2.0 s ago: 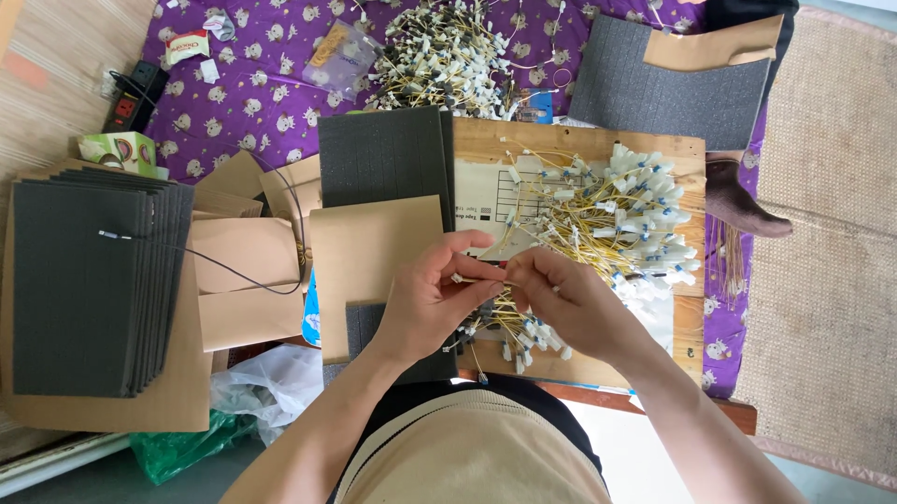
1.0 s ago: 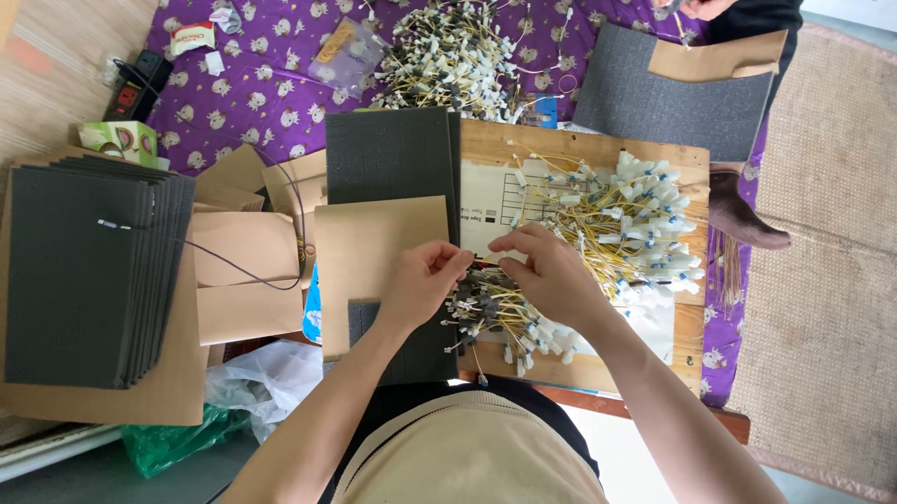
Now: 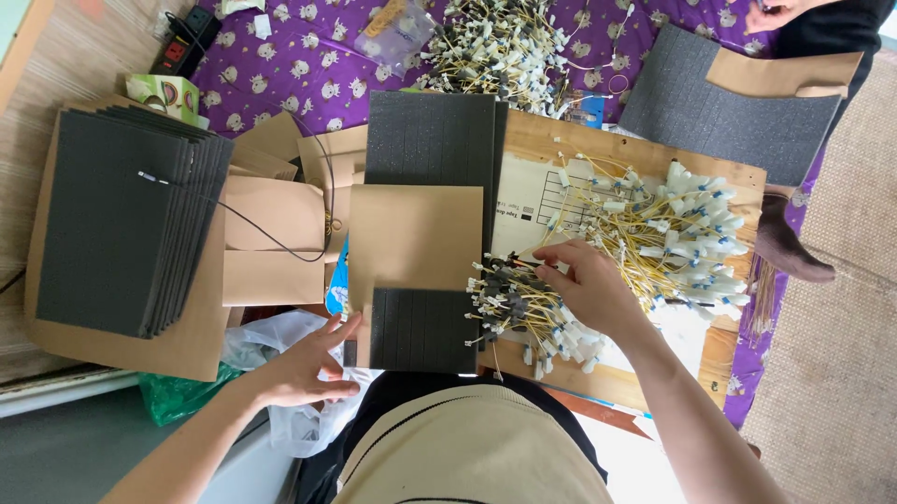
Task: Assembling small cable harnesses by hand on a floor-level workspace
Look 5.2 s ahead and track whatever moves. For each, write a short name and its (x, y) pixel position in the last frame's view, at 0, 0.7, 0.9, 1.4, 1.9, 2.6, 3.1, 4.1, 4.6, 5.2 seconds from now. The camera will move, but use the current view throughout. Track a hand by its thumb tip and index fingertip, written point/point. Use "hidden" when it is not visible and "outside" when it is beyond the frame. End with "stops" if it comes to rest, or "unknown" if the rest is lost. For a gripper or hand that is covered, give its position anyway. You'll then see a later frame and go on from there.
yellow cable with white connectors: (533, 263) (532, 263) (532, 261) (533, 264) (534, 266) (535, 268) (536, 266) (548, 273) (543, 283) (547, 293)
small gray foam strip: (352, 350) (550, 302) (550, 308) (530, 276) (529, 277) (530, 277) (527, 272) (530, 263) (525, 274) (532, 293)
left hand: (360, 396)/(359, 333) (558, 309)/(543, 283) (559, 325)/(544, 313) (537, 274)/(523, 288) (530, 272)/(520, 288) (535, 273)/(523, 288) (536, 265)/(525, 299) (535, 273)/(524, 218) (533, 302)/(532, 204) (539, 313)/(557, 233)
right hand: (542, 270)/(537, 257) (539, 269)/(534, 249) (538, 269)/(531, 250) (541, 272)/(534, 260) (543, 275)/(535, 265) (545, 273)/(537, 265) (546, 278)/(536, 265) (554, 278)/(550, 272) (548, 292)/(546, 286) (552, 296)/(547, 299)

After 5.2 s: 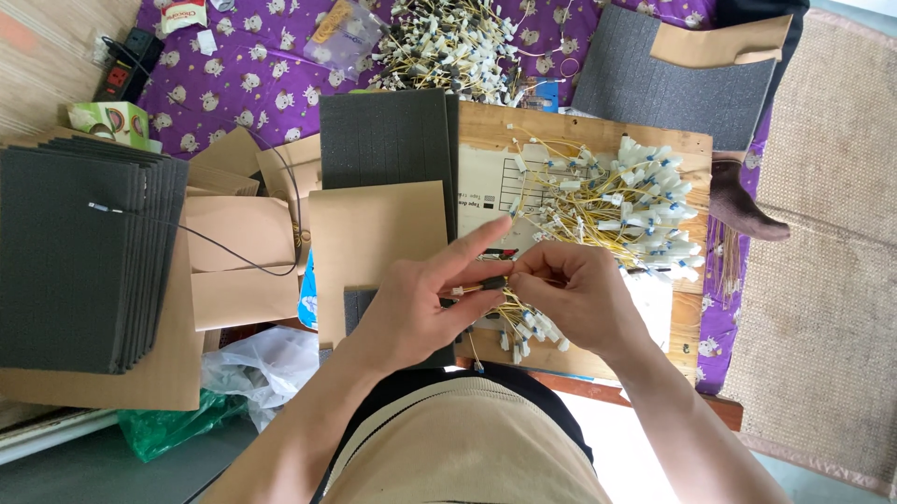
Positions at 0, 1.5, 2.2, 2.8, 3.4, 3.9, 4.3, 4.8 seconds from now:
small gray foam strip: hidden hidden (478, 279) (493, 275) (498, 259) (496, 267) (491, 249) hidden
left hand: (501, 301)/(508, 221) (344, 394)/(319, 405) (473, 295)/(459, 272) (496, 269)/(489, 275) (493, 261)/(489, 289) (494, 273)/(504, 251) (470, 237)/(475, 214) (494, 276)/(488, 235)
right hand: (516, 284)/(512, 287) (516, 258)/(518, 257) (506, 266)/(503, 253) (508, 264)/(505, 252) (514, 255)/(516, 249) (510, 257)/(516, 251) (513, 260)/(517, 257) (516, 250)/(501, 263)

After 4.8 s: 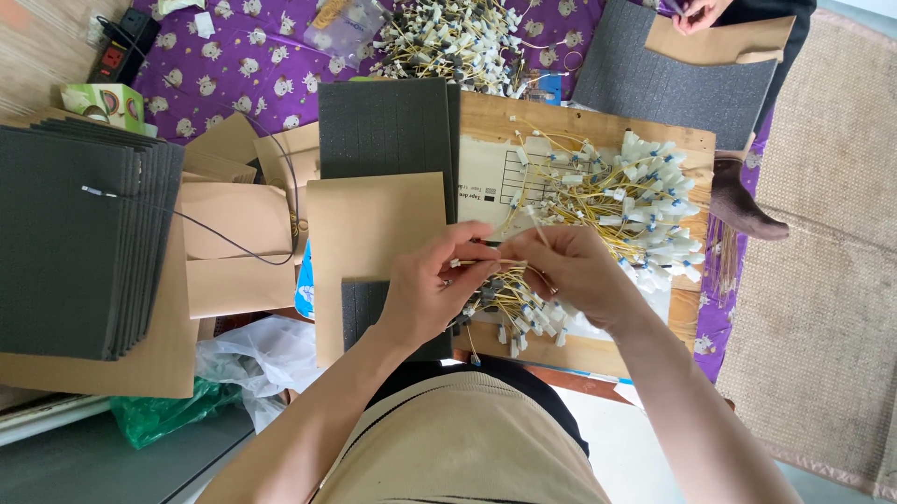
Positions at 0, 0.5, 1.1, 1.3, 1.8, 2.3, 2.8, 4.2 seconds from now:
yellow cable with white connectors: (542, 237) (517, 241) (495, 245) (494, 245) (500, 241) (499, 244) (499, 246) (508, 269)
small gray foam strip: hidden hidden hidden hidden (391, 260) (486, 261) stops
left hand: (492, 268)/(488, 227) (442, 269)/(446, 260) (357, 324)/(342, 303) (361, 325)/(334, 300) (390, 273)/(373, 258) (490, 265)/(482, 265) (499, 250)/(486, 262) (494, 270)/(478, 233)
right hand: (515, 243)/(500, 256) (501, 243)/(495, 223) (497, 248)/(503, 210) (497, 256)/(495, 220) (506, 251)/(492, 236) (505, 249)/(488, 236) (513, 253)/(490, 236) (515, 270)/(509, 267)

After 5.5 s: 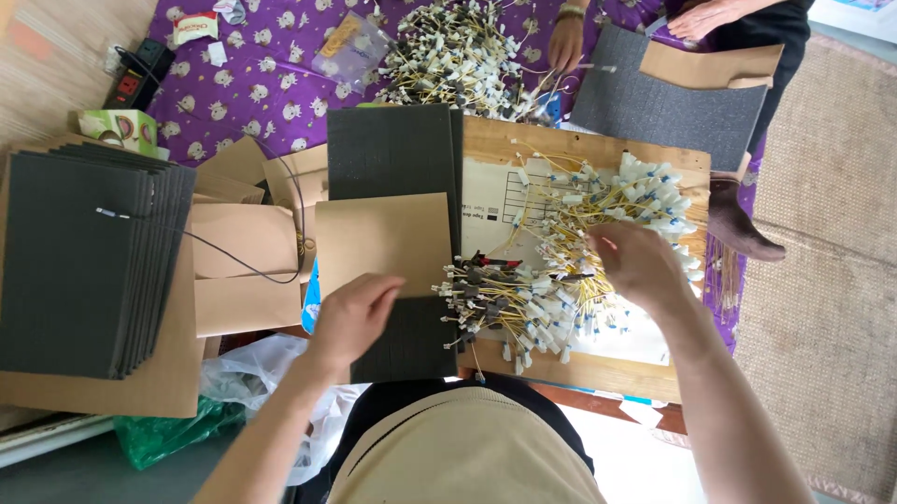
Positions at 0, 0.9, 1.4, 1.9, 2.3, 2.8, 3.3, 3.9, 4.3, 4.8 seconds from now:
yellow cable with white connectors: hidden (613, 226) (620, 217) (496, 263) (482, 272) (505, 260) (511, 258) (513, 257) (511, 264) (522, 258)
yellow cable with white connectors: hidden hidden hidden hidden hidden (543, 241) (539, 243) (540, 243) (538, 246) (568, 239)
small gray foam strip: hidden hidden (366, 285) (415, 277) (413, 287) (481, 280) (492, 273) (494, 272) (492, 282) (501, 255)
left hand: (399, 288)/(407, 282) (369, 340)/(343, 320) (377, 286)/(359, 284) (422, 282)/(402, 279) (426, 290)/(402, 254) (478, 290)/(472, 280) (494, 282)/(486, 276) (494, 277)/(486, 273) (500, 263)/(491, 275) (475, 247)/(513, 263)
right hand: (600, 239)/(588, 243) (616, 229)/(609, 230) (601, 229)/(599, 225) (496, 257)/(494, 257) (490, 261)/(495, 257) (516, 251)/(514, 254) (507, 260)/(506, 258) (506, 260)/(507, 257) (506, 271)/(503, 259) (519, 260)/(518, 247)

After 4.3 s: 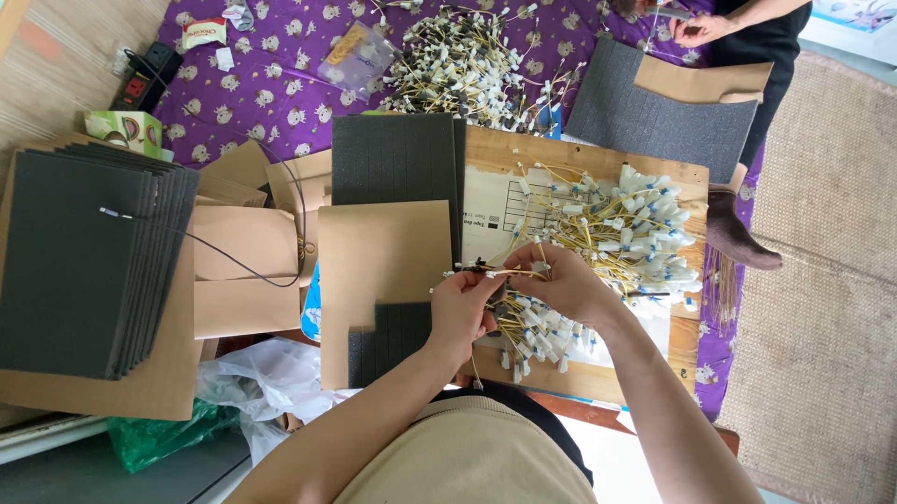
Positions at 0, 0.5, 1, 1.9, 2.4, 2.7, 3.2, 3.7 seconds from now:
yellow cable with white connectors: (516, 273) (527, 267) (519, 272) (547, 301) hidden hidden hidden hidden
yellow cable with white connectors: (542, 255) (573, 248) (582, 260) (597, 272) (619, 254) (520, 278) (494, 266) (509, 271)
small gray foam strip: (496, 290) (506, 263) (509, 278) hidden hidden hidden hidden hidden
left hand: (504, 272)/(495, 284) (482, 254)/(518, 271) (516, 294)/(509, 259) (554, 315)/(538, 270) (484, 298)/(490, 288) (503, 288)/(501, 263) (469, 264)/(469, 260) (405, 312)/(402, 292)
right hand: (510, 280)/(507, 267) (524, 268)/(523, 256) (528, 280)/(526, 270) (549, 301)/(545, 297) (598, 253)/(578, 240) (524, 289)/(514, 268) (519, 276)/(516, 270) (520, 278)/(514, 263)

